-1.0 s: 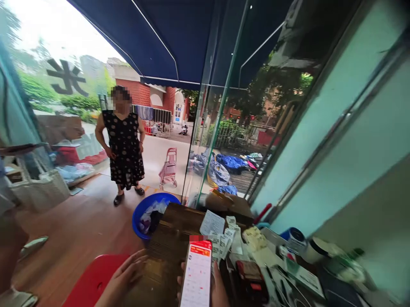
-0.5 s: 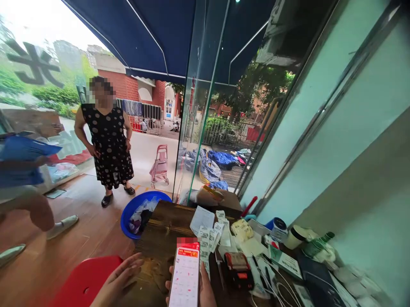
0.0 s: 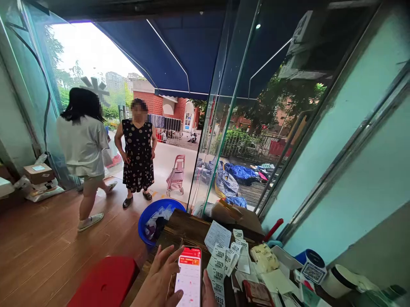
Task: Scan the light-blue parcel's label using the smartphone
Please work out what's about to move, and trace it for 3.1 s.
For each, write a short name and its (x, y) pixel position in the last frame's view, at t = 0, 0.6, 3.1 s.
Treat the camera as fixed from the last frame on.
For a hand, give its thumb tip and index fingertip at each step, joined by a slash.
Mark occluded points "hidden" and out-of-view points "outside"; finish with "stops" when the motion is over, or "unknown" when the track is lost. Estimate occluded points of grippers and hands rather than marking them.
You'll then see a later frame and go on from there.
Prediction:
smartphone: (193, 282) (185, 279) (184, 306)
left hand: (178, 288)/(181, 271) outside outside/(185, 276)

